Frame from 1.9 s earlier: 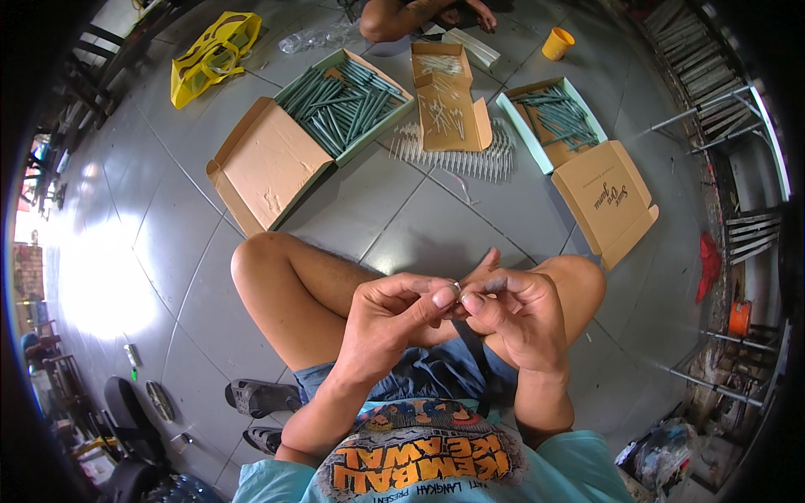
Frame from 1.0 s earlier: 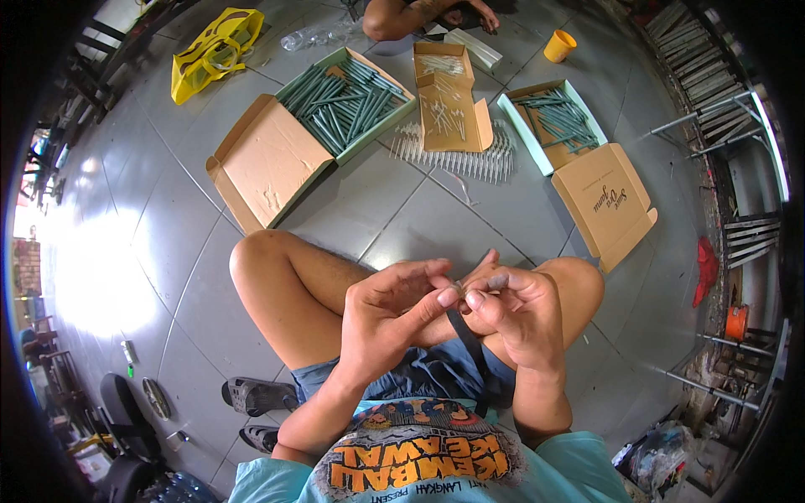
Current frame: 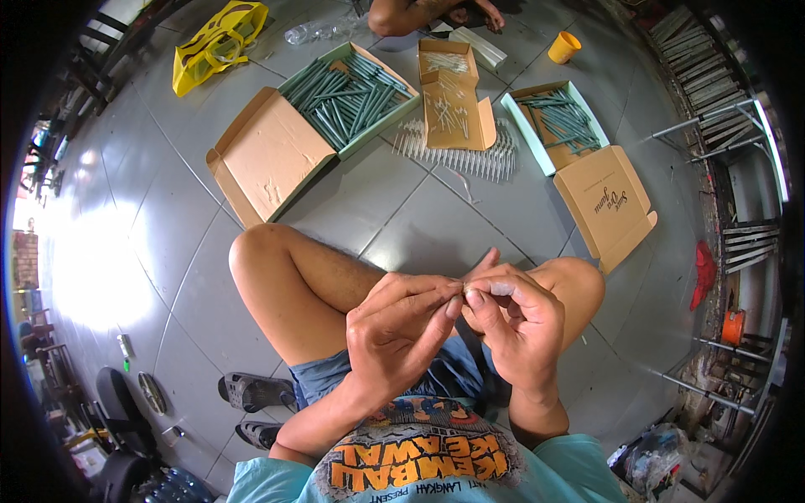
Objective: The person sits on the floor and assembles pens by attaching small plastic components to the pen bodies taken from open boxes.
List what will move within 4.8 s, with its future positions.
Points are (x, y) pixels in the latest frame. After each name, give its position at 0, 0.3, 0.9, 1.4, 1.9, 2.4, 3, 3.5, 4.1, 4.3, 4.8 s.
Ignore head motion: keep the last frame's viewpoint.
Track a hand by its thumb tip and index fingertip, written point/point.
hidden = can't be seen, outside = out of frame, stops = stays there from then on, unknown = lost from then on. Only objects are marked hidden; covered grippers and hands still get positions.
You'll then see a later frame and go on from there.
clear sticker strip with white lettering: (463, 287) (463, 289) (458, 286) (457, 279) (439, 262) (419, 245) (411, 242) (405, 238) (401, 234) (398, 233) (362, 226)
left hand: (452, 301)/(452, 288) (451, 300)/(453, 291) (446, 294)/(447, 286) (434, 281)/(446, 280) (403, 259)/(422, 263) (370, 246)/(389, 244) (354, 245)/(368, 237) (342, 243)/(361, 238) (332, 241)/(350, 234) (329, 241)/(346, 233) (323, 233)/(343, 228)
right hand: (471, 294)/(472, 291) (470, 300)/(475, 292) (470, 293)/(475, 291) (470, 294)/(476, 290) (482, 286)/(481, 283) (505, 269)/(498, 272) (519, 266)/(510, 268) (527, 263)/(519, 266) (539, 261)/(531, 264) (541, 262)/(533, 263) (520, 240)/(522, 240)

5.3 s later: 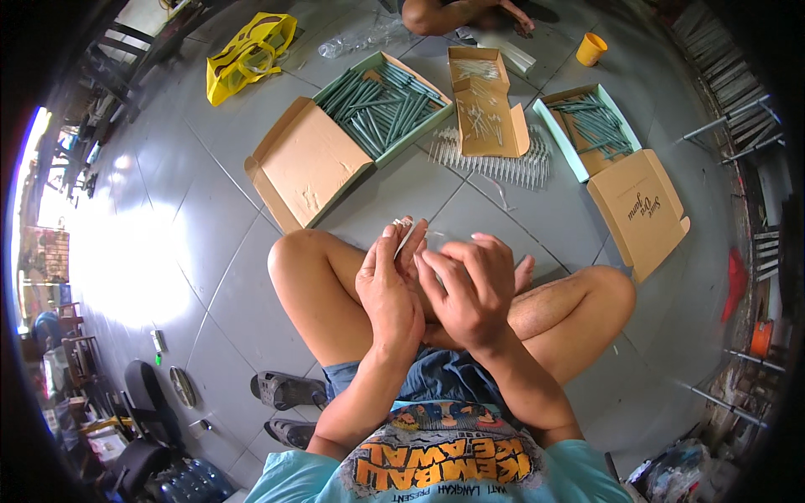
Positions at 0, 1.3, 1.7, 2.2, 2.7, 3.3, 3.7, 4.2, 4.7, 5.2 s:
clear sticker strip with white lettering: (415, 229) (539, 190) (538, 192) (539, 195) (513, 249) (472, 303) (489, 327) (507, 283) (503, 283) (494, 291)
teal pen: hidden hidden hidden hidden (411, 351) (399, 345) (432, 244) (402, 312) (417, 313) (430, 325)
left hand: (387, 234)/(400, 227) (390, 142)/(382, 139) (392, 141)/(384, 141) (367, 119)/(361, 118) (409, 304)/(415, 290) (390, 324)/(409, 326) (412, 198)/(439, 197) (472, 320)/(468, 287) (480, 312)/(477, 292) (481, 305)/(470, 292)
right hand: (434, 257)/(440, 252) (546, 198)/(550, 197) (539, 200)/(538, 195) (543, 202)/(540, 204) (522, 255)/(519, 251) (494, 309)/(494, 303) (500, 345)/(503, 333) (517, 301)/(519, 291) (508, 304)/(513, 294) (505, 298)/(510, 280)

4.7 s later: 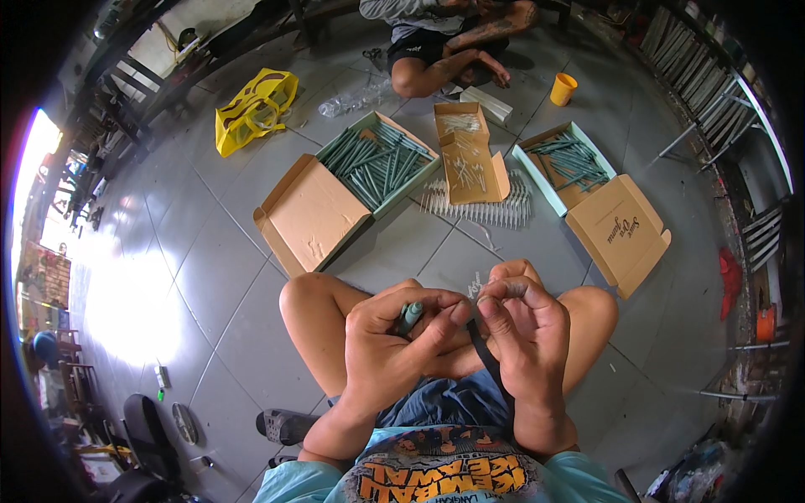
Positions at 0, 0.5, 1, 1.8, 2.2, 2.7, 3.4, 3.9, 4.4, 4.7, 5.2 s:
clear sticker strip with white lettering: (474, 290) (468, 298) (445, 292) (445, 285) (444, 289) (449, 278) (497, 412) (478, 316) (480, 267) (478, 267) (470, 258)
teal pen: (409, 319) (420, 328) (400, 327) (402, 324) (398, 325) (390, 319) (413, 293) (456, 267) (468, 239) (469, 247) (465, 238)
left hand: (459, 315)/(455, 300) (459, 310)/(449, 299) (441, 313)/(435, 300) (443, 314)/(437, 301) (441, 313)/(436, 301) (432, 303)/(425, 291) (387, 259)/(411, 259) (438, 245)/(465, 236) (449, 210)/(478, 196) (447, 210)/(482, 208) (441, 188)/(476, 191)
right hand: (479, 305)/(483, 299) (477, 302)/(480, 288) (491, 277)/(481, 271) (453, 272)/(446, 260) (458, 263)/(453, 262) (460, 266)/(460, 258) (516, 413)/(518, 391) (499, 297)/(492, 289) (498, 249)/(496, 237) (501, 242)/(498, 232) (491, 235)/(489, 224)

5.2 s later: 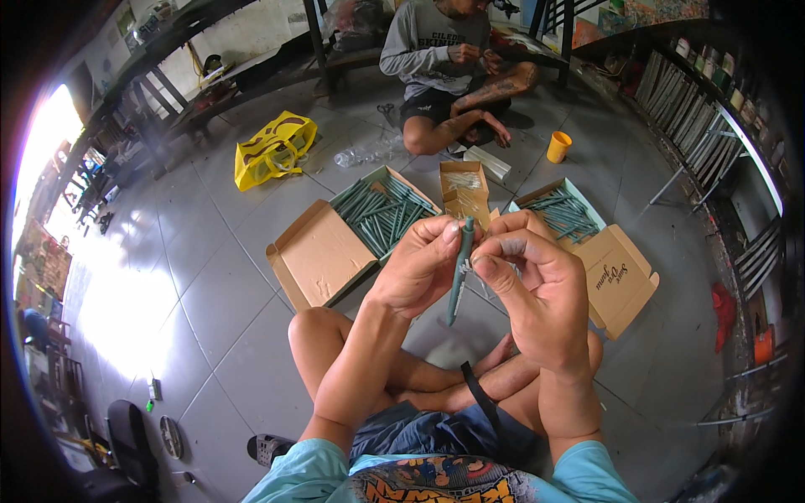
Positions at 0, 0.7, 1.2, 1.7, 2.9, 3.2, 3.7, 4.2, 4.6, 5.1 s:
clear sticker strip with white lettering: (463, 282) (445, 290) (444, 311) (473, 285) (463, 257) (447, 277) (458, 308) (458, 271) (459, 264) (460, 272)
teal pen: (460, 270) (433, 240) (427, 235) (442, 247) (456, 255) (447, 245) (443, 236) (452, 240) stops
left hand: (444, 232)/(470, 235) (403, 184)/(432, 183) (401, 182)/(422, 177) (416, 196)/(443, 201) (442, 206)/(464, 220) (433, 191)/(455, 198) (424, 183)/(447, 183) (435, 186)/(462, 189) stops
right hand: (478, 264)/(478, 258) (464, 326)/(472, 312) (459, 357)/(469, 345) (471, 310)/(478, 298) (476, 243)/(474, 238) (465, 263)/(468, 253) (472, 289)/(471, 281) (470, 254)/(467, 250) (472, 247)/(468, 246) (474, 258)/(470, 253)

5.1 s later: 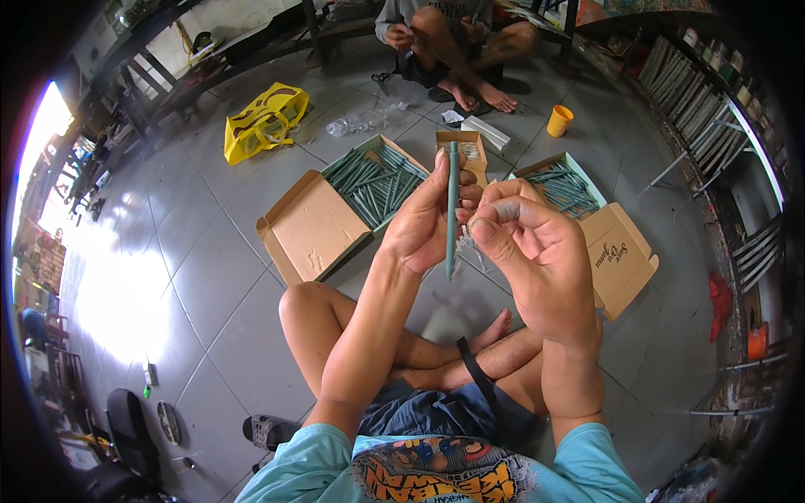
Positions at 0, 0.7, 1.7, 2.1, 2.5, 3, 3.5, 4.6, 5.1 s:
clear sticker strip with white lettering: (462, 245) (462, 234) (460, 227) (460, 226) (460, 226) (459, 226) (460, 227) (461, 233) (464, 235)
teal pen: (452, 211) (453, 216) (456, 223) (456, 222) (458, 224) (457, 225) (458, 227) stops
left hand: (438, 153)/(463, 156) (439, 159)/(465, 162) (444, 164)/(469, 165) (443, 167)/(470, 172) (443, 167)/(473, 175) (444, 172)/(474, 178) (446, 172)/(478, 179) (449, 176)/(480, 179) (453, 178)/(483, 185)
right hand: (477, 230)/(472, 224) (478, 215)/(472, 213) (474, 202)/(473, 200) (474, 199)/(473, 197) (474, 196)/(473, 195) (474, 197)/(473, 196) (476, 196)/(474, 195) (468, 201)/(474, 200) (469, 205)/(479, 203)

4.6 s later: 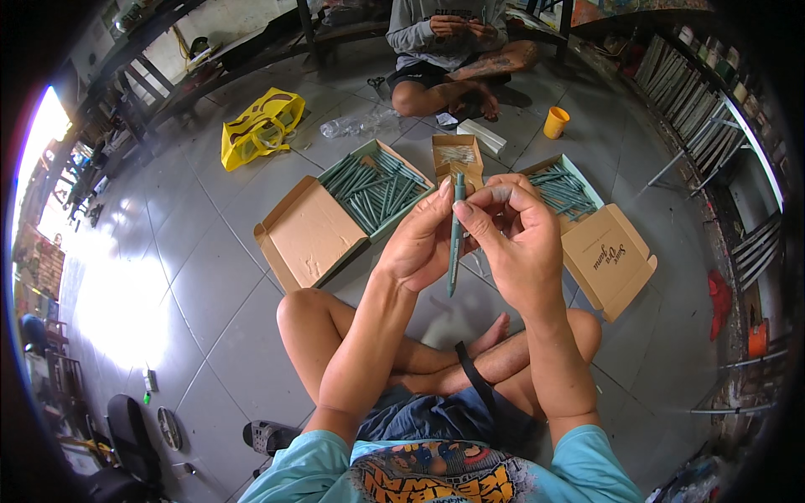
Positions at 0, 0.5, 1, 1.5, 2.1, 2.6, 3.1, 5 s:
clear sticker strip with white lettering: (455, 240) (458, 242) (450, 258) (448, 283) (467, 281) (479, 276) (484, 270) (446, 230)
teal pen: (455, 235) (458, 236) (452, 251) (452, 276) (469, 280) (482, 271) (486, 263) (443, 216)
left hand: (443, 183)/(474, 185) (447, 185)/(477, 191) (445, 205)/(475, 216) (450, 217)/(485, 239) (443, 292)/(435, 268) (451, 339)/(450, 313) (453, 328)/(461, 322) (434, 289)/(437, 274)
right hand: (461, 208)/(468, 206) (463, 212)/(473, 210) (462, 229)/(493, 182) (471, 249)/(465, 232) (495, 251)/(489, 240) (517, 235)/(500, 227) (513, 222)/(488, 216) (455, 288)/(448, 287)

